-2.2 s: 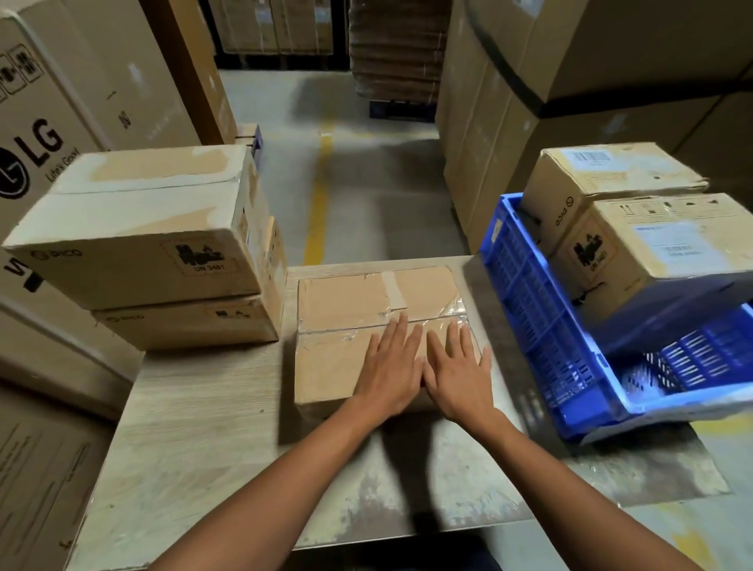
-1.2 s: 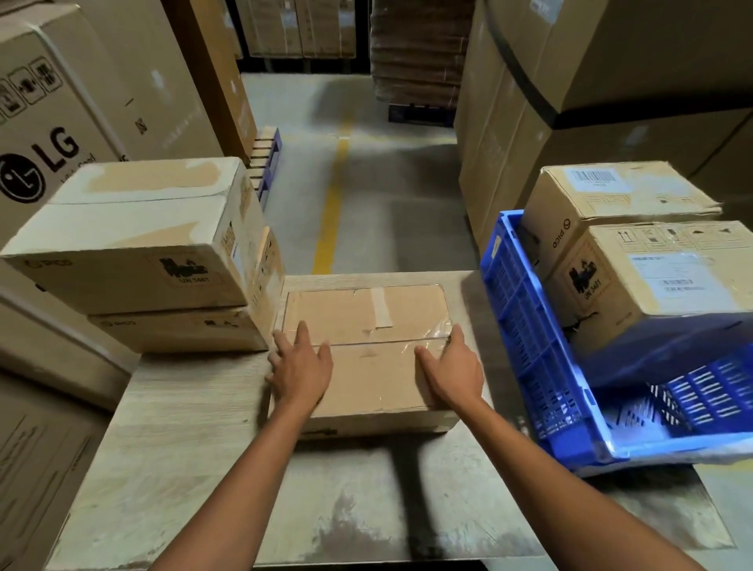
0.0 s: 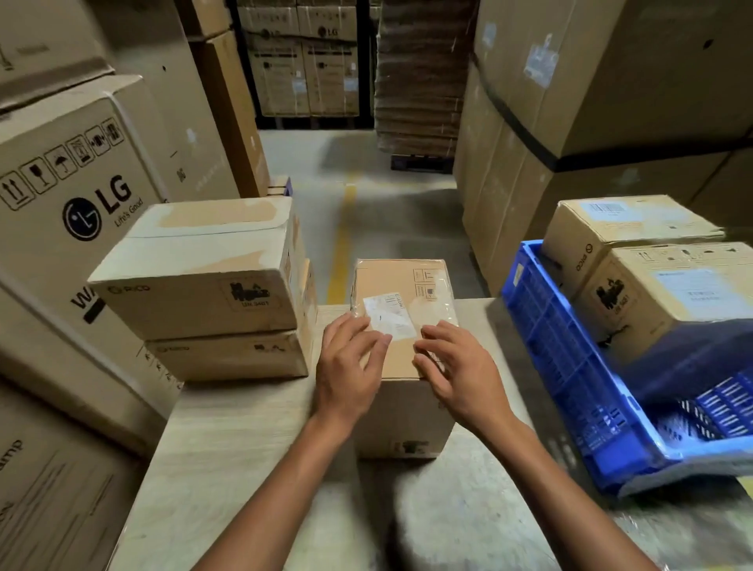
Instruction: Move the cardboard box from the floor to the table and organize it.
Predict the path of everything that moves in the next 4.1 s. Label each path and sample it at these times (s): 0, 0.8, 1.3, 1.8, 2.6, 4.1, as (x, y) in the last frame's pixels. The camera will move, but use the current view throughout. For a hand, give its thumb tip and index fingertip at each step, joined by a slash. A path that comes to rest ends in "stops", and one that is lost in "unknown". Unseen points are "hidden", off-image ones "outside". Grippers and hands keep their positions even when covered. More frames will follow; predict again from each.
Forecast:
brown cardboard box with a pale tape strip: (402, 353) (402, 353) (402, 353) (408, 361) (414, 399) (407, 367)
left hand: (386, 336)/(383, 336) (394, 333)/(388, 305) (395, 297)/(392, 296) (342, 300)/(381, 311) (335, 379)/(362, 385) (358, 334)/(368, 337)
right hand: (417, 358)/(416, 348) (402, 336)/(408, 321) (403, 302)/(410, 291) (457, 304)/(430, 319) (482, 375)/(453, 401) (456, 331)/(454, 326)

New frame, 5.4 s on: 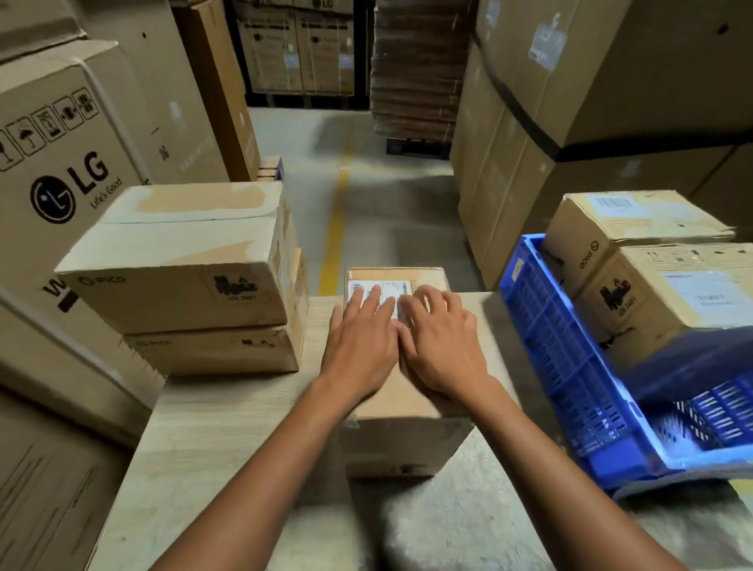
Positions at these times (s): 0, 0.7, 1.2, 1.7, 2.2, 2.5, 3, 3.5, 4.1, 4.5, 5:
brown cardboard box with a pale tape strip: (402, 369) (429, 377) (492, 380) (383, 419) (235, 450) (207, 431) (205, 412) (193, 415) stops
left hand: (390, 317)/(393, 297) (388, 299)/(392, 291) (469, 381)/(443, 351) (374, 427)/(351, 390) (205, 466)/(193, 420) (167, 445)/(164, 404) (161, 428)/(165, 385) (277, 438)/(269, 357) unknown
right hand: (399, 320)/(407, 306) (424, 325)/(427, 325) (559, 375)/(566, 340) (458, 433)/(465, 404) (296, 463)/(300, 420) (246, 454)/(265, 414) (238, 433)/(262, 398) (303, 450)/(344, 382) unknown

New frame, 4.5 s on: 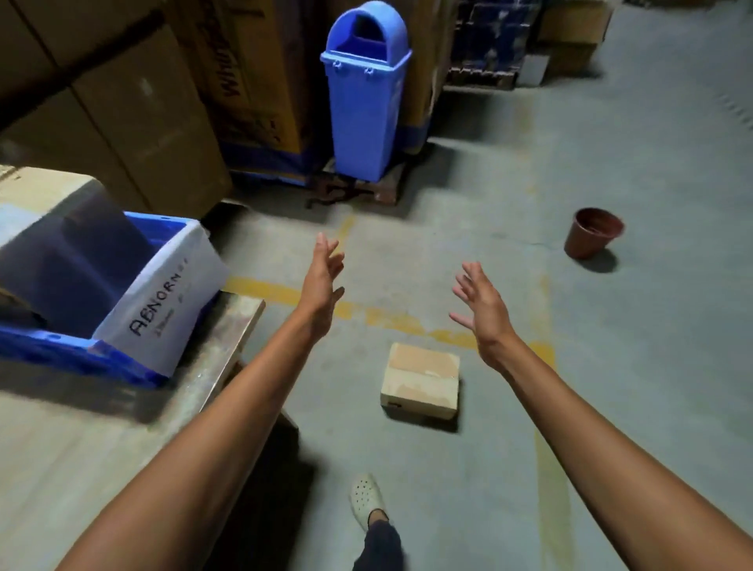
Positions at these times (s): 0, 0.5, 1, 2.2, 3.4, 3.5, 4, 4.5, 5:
cardboard box with worn whitish patches: (420, 381) (420, 381) (420, 381) (397, 325) (16, 566) outside outside outside outside
left hand: (323, 239)/(341, 243) (374, 278)/(380, 295) (391, 344)/(389, 354) (339, 288)/(354, 298) outside outside outside outside outside
right hand: (467, 264)/(462, 263) (502, 316)/(486, 327) (476, 361)/(469, 374) (443, 289)/(448, 281) (79, 491)/(86, 457) (58, 503)/(59, 466) outside outside outside

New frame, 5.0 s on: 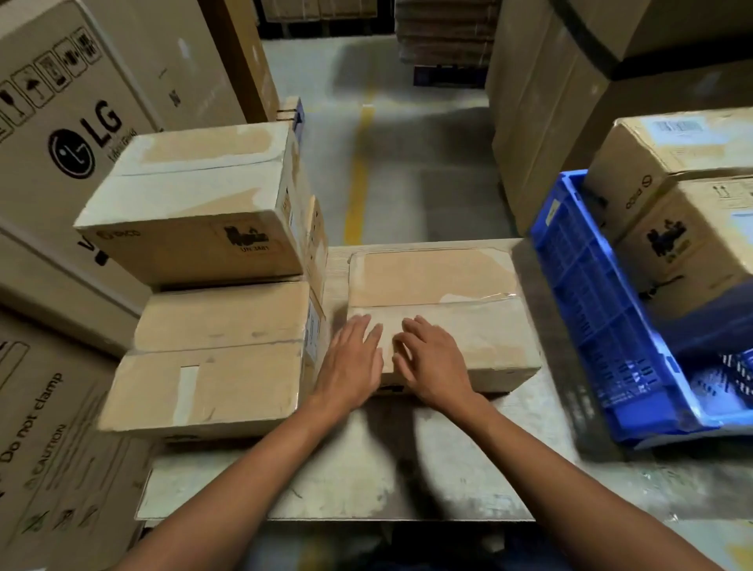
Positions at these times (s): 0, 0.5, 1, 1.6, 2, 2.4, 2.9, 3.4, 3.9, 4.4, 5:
cardboard box with worn whitish patches: (438, 316) (438, 316) (438, 316) (438, 316) (438, 316) (438, 316) (438, 316) (438, 316) (438, 316) (433, 316) (433, 287)
left hand: (377, 349)/(376, 329) (386, 317)/(386, 295) (401, 290)/(394, 266) (423, 308)/(429, 283) (427, 326)/(434, 307) (435, 353)/(438, 339) (485, 346)/(485, 316) (475, 320)/(477, 293) (474, 301)/(469, 270) (406, 269)/(359, 251) (373, 275)/(354, 275)
right hand: (399, 353)/(401, 346) (382, 333)/(393, 307) (396, 319)/(403, 275) (432, 313)/(440, 302) (439, 329)/(443, 322) (451, 346)/(456, 355) (488, 348)/(489, 330) (484, 315)/(487, 307) (478, 297)/(478, 269) (483, 286)/(504, 258) (499, 266)/(522, 271)

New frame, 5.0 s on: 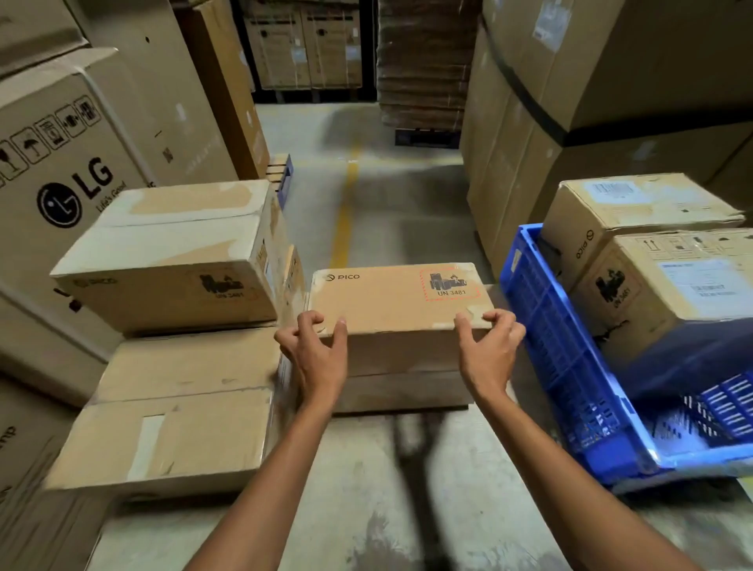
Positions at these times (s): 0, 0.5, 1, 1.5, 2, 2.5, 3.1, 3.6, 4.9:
left hand: (343, 322)/(325, 321) (353, 344)/(355, 335) (352, 328)/(353, 320) (376, 305)/(376, 289) (400, 319)/(395, 334) (441, 330)/(437, 336) (433, 302)/(430, 308) (347, 302)/(317, 285) (363, 371)/(363, 362)
right hand: (461, 312)/(483, 317) (412, 333)/(415, 320) (364, 336)/(371, 328) (381, 313)/(387, 301) (409, 323)/(415, 332) (444, 337)/(447, 333) (438, 309)/(446, 303) (445, 314)/(467, 294) (381, 374)/(379, 363)

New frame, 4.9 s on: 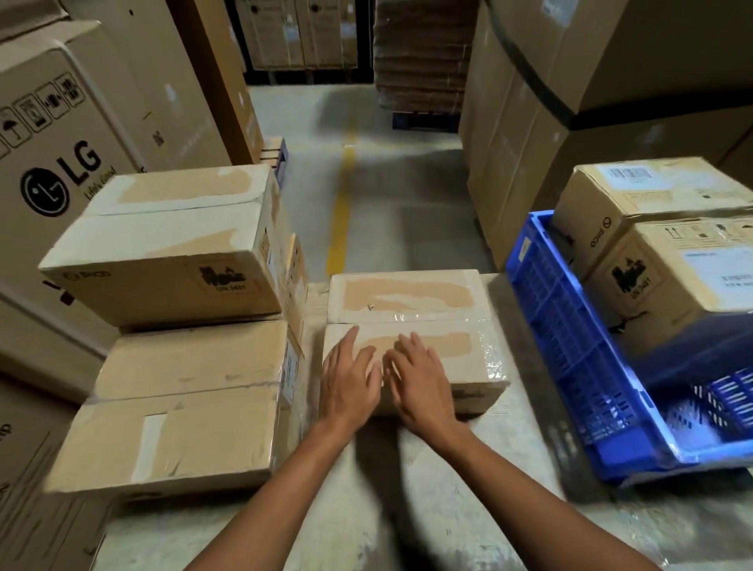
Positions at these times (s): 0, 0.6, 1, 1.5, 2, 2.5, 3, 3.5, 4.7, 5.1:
cardboard box with worn whitish patches: (411, 338) (411, 338) (411, 338) (411, 338) (411, 338) (411, 338) (411, 338) (411, 338) (422, 327) (423, 325)
left hand: (372, 365)/(372, 355) (371, 334)/(369, 315) (378, 314)/(371, 286) (396, 359)/(400, 350) (415, 336)/(417, 311) (429, 317)/(418, 303) (443, 352)/(453, 329) (380, 335)/(361, 313) (328, 302)/(333, 308) (374, 331)/(375, 315)
right hand: (392, 368)/(388, 356) (370, 350)/(379, 323) (370, 336)/(378, 296) (403, 373)/(410, 351) (418, 340)/(423, 319) (417, 340)/(437, 289) (455, 356)/(459, 333) (454, 352)/(491, 339) (541, 332)/(524, 325) (438, 333)/(439, 323)

